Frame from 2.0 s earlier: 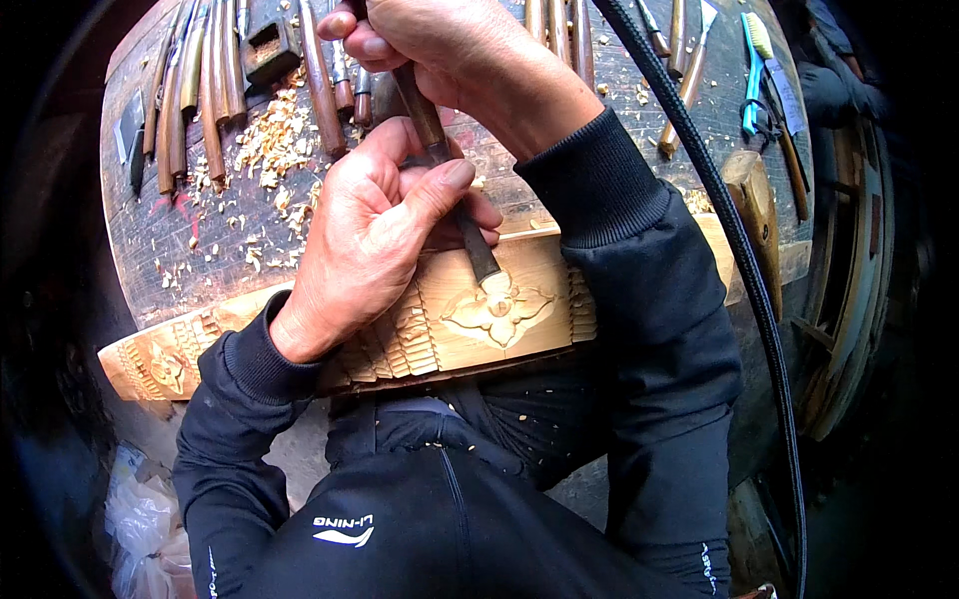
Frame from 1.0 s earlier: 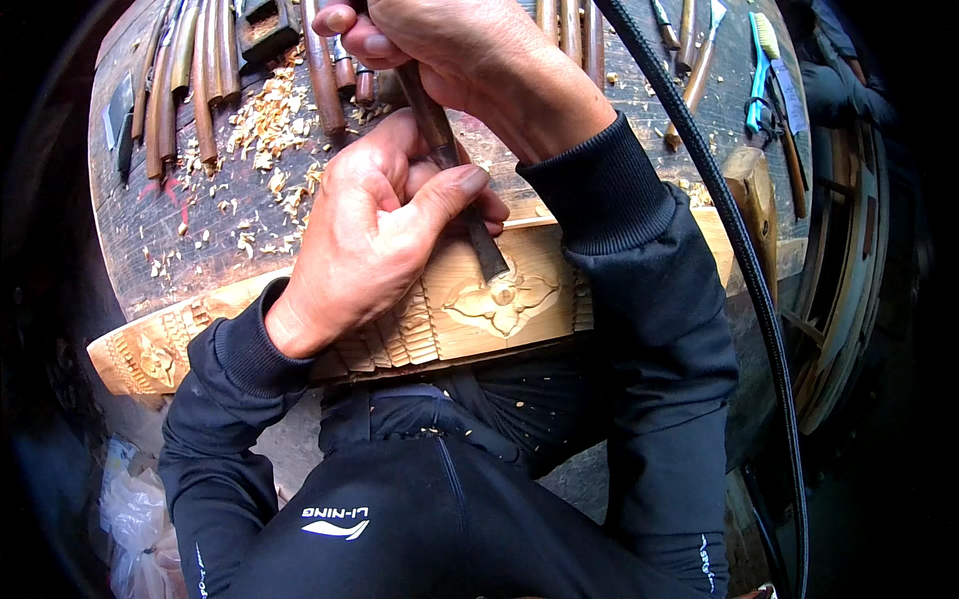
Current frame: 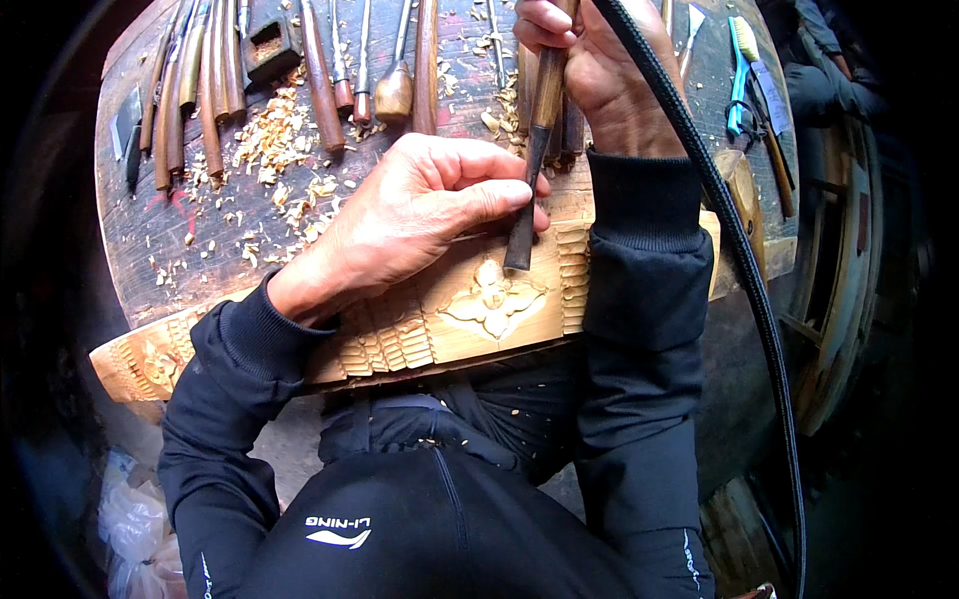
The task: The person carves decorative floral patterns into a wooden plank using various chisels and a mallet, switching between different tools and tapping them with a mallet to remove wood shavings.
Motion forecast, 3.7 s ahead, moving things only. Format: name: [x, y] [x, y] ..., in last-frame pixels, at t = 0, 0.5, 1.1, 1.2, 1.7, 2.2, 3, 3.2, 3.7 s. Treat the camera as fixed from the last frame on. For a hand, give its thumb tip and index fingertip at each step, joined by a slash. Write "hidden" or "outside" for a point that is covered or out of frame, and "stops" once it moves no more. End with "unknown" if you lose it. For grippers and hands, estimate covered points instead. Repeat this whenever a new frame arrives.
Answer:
wide flat chisel with long wooden handle: [545, 108] [533, 117] [537, 121] [539, 122] [536, 124] [528, 124] [520, 127] [521, 127] [536, 116]
left hand: [523, 188]/[546, 195] [521, 195]/[538, 200] [526, 197]/[536, 210] [528, 198]/[534, 214] [527, 200]/[541, 207] [524, 198]/[532, 210] [521, 200]/[523, 206] [521, 206]/[513, 221] [527, 203]/[529, 213]

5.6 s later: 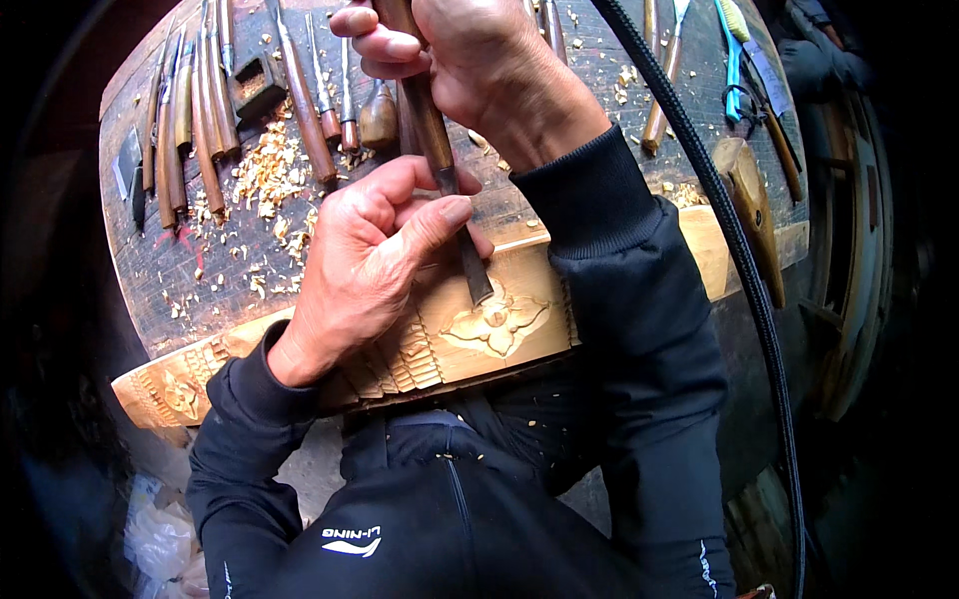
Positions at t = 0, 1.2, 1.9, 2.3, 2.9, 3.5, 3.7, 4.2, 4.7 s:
wide flat chisel with long wooden handle: [432, 132] [436, 165] [425, 162] [586, 141] [584, 146] [468, 143] [634, 141] [712, 223] [649, 94]
left hand: [465, 198]/[476, 192] [471, 228]/[469, 187] [469, 225]/[468, 195] [451, 191]/[480, 190] [455, 195]/[476, 178] [439, 179]/[457, 150] [432, 175]/[450, 144] [393, 173]/[411, 142] [457, 316]/[453, 275]

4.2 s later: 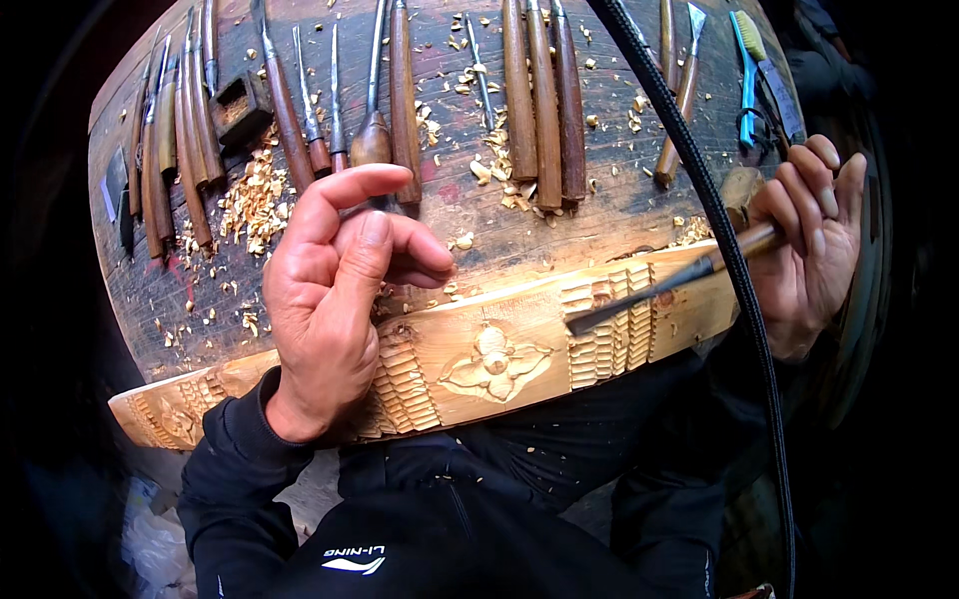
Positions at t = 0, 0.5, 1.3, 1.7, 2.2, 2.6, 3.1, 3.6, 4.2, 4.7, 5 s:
wide flat chisel with long wooden handle: [719, 258] [661, 117] [577, 52] [511, 16] [498, 23] [497, 62] stops
narrow gouge with short reddish handle: [309, 111] [309, 111] [309, 111] [309, 111] [309, 111] [309, 111] [309, 111] [309, 64] [180, 150] [179, 173] [575, 412]
left hand: [380, 216]/[400, 176] [452, 364]/[447, 326] [509, 494]/[444, 471] [510, 488]/[456, 479] [544, 492]/[490, 489] [488, 448]/[463, 441] [324, 212]/[312, 189] [337, 101]/[321, 100] [167, 144]/[187, 121] [158, 164]/[191, 131] [555, 435]/[582, 399]
right hand: [855, 166]/[828, 161] [847, 170]/[745, 97] [768, 122]/[695, 61] [516, 113]/[515, 72] [469, 164]/[502, 86] [582, 91]/[596, 68] [644, 106]/[651, 104] [630, 111]/[638, 108] [606, 116]/[614, 110] [634, 118]/[623, 94] [576, 540]/[617, 420]

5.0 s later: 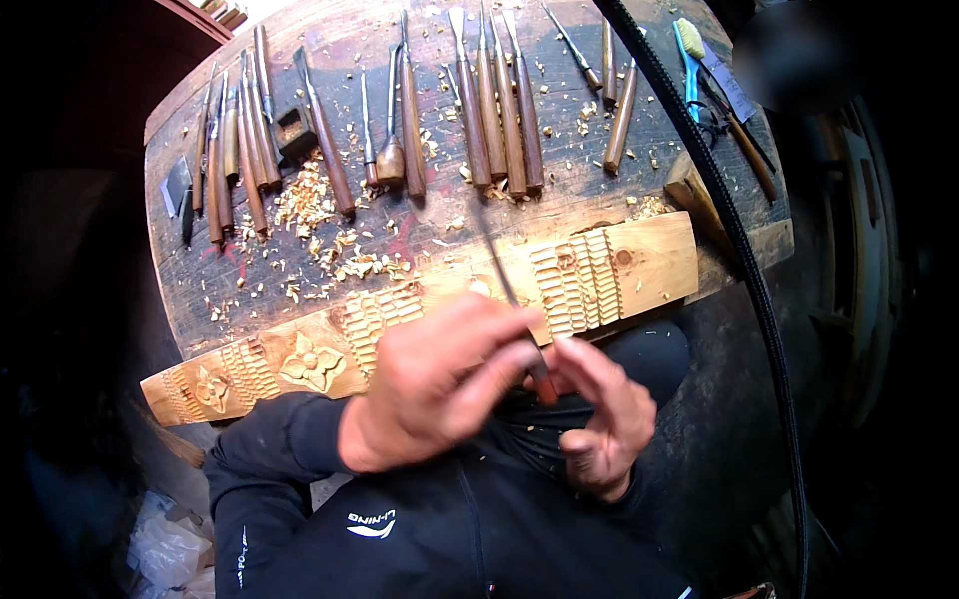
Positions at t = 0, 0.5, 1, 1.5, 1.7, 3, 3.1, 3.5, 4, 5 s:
narrow gouge with short reddish handle: [512, 302] [527, 372] [520, 346] [518, 342] [513, 342] [513, 341] [517, 340] [518, 342] [513, 339] [509, 337]
left hand: [517, 352]/[529, 313] [586, 478]/[639, 414] [588, 429]/[631, 371] [594, 406]/[636, 370] [596, 408]/[630, 371] [594, 404]/[628, 368] [595, 404]/[628, 367] [594, 406]/[631, 370] [590, 412]/[626, 375] [594, 409]/[624, 368]
right hand: [542, 441]/[567, 338] [585, 424]/[575, 408] [572, 413]/[580, 407] [559, 395]/[582, 383] [558, 401]/[578, 386] [560, 395]/[581, 375] [560, 396]/[582, 375] [566, 401]/[589, 379] [562, 403]/[589, 373] [557, 397]/[581, 372]

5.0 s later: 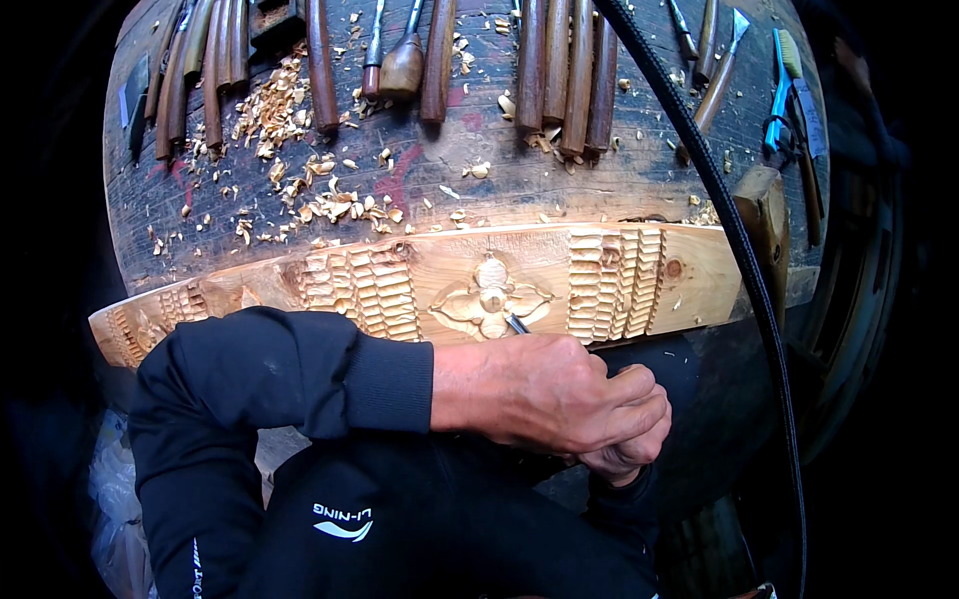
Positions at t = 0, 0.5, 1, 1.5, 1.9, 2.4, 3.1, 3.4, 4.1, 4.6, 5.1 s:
left hand: [596, 433]/[643, 399] [597, 427]/[644, 394] [628, 442]/[650, 418] [608, 441]/[661, 421] [601, 442]/[662, 407] [600, 452]/[660, 412] [549, 484]/[637, 440] [556, 490]/[640, 430] [576, 496]/[659, 427] [581, 488]/[653, 418] [578, 484]/[648, 416]
right hand: [555, 403]/[591, 386] [551, 406]/[597, 380] [575, 406]/[601, 397] [572, 413]/[591, 415] [554, 413]/[594, 393] [547, 418]/[596, 381] [540, 422]/[576, 411] [532, 434]/[574, 408] [534, 436]/[571, 409] [544, 423]/[577, 405] [536, 429]/[576, 404]

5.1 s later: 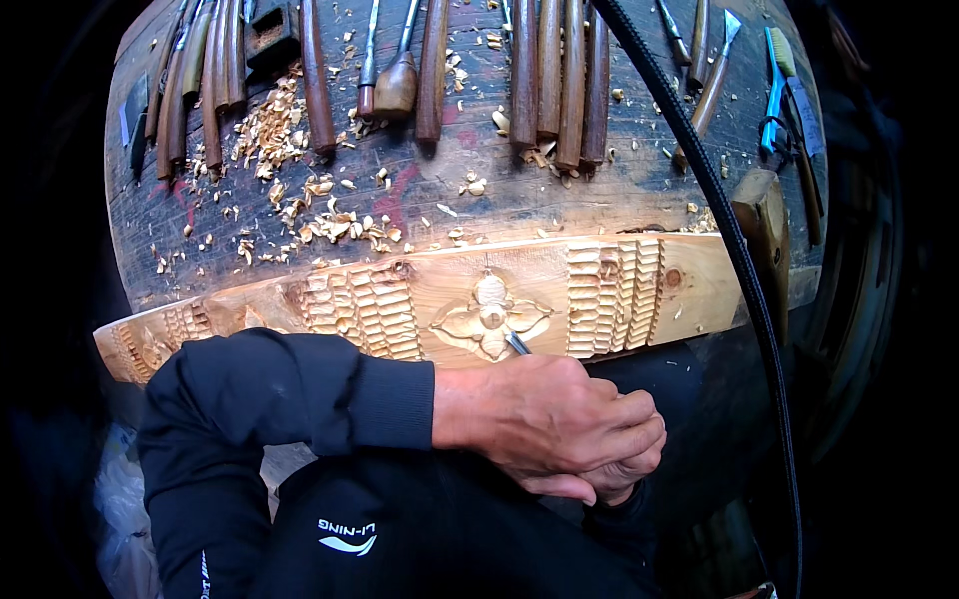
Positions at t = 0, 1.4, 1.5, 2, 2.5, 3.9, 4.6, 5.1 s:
narrow gouge with short reddish handle: [520, 346] [530, 363] [527, 364] [511, 369] [488, 431] [263, 41] [478, 428] [458, 397]
left hand: [582, 494]/[650, 424] [531, 528]/[596, 472] [526, 532]/[594, 479] [528, 538]/[587, 481] [461, 442]/[505, 447] [492, 369]/[488, 326] [443, 440]/[497, 431] [430, 434]/[456, 422]
right hand: [539, 440]/[578, 415] [515, 443]/[541, 425] [509, 441]/[535, 424] [478, 452]/[489, 436] [487, 495]/[503, 469] [261, 39]/[267, 30] [437, 506]/[474, 485] [347, 505]/[399, 502]

